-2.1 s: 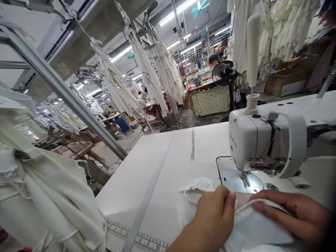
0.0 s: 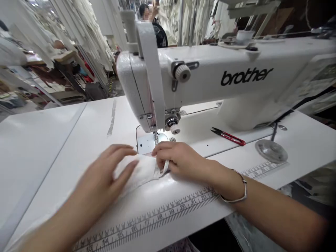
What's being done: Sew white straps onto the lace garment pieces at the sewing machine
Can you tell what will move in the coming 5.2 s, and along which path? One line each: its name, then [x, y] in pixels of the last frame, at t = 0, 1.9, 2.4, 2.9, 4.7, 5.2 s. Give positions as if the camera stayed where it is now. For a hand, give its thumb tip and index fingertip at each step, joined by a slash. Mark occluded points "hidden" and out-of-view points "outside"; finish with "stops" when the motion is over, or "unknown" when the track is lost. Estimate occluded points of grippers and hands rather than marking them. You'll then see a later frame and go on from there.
white lace garment piece: [134, 175] [139, 174] [139, 171] [139, 167] [155, 160] [154, 158]
thin white strap: [165, 168] [153, 166] [150, 168] [147, 170] hidden hidden
right hand: [171, 161]/[161, 170] [152, 162]/[144, 163] unknown

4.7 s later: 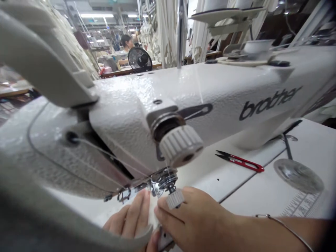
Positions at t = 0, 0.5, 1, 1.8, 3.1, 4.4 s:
white lace garment piece: [152, 217] [151, 213] [149, 209] [145, 199] [148, 200] [145, 204]
thin white strap: hidden hidden [162, 215] [152, 211] hidden hidden
right hand: [169, 222]/[163, 222] [164, 226]/[157, 220] [167, 222]/[160, 209] [177, 216]/[168, 221] [182, 212]/[160, 229] [168, 207]/[166, 210]

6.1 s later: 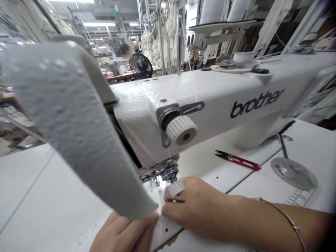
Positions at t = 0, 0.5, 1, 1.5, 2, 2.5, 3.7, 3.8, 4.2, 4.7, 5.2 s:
white lace garment piece: [92, 228] [85, 230] [82, 235] [79, 240] [75, 236] hidden hidden hidden [78, 235] [70, 250] [68, 249]
right hand: [169, 210]/[169, 214] [164, 192]/[159, 196] [166, 189]/[160, 189] [159, 185]/[161, 184] [163, 186]/[163, 188] [160, 187]/[162, 189] unknown

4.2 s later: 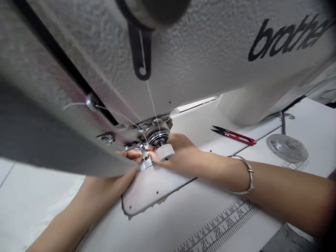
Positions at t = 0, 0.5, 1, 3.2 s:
white lace garment piece: [66, 196] [58, 208] [57, 207] [96, 220]
left hand: [141, 159]/[140, 164] [139, 160]/[138, 166] [139, 158]/[137, 166] [126, 205]/[132, 206]

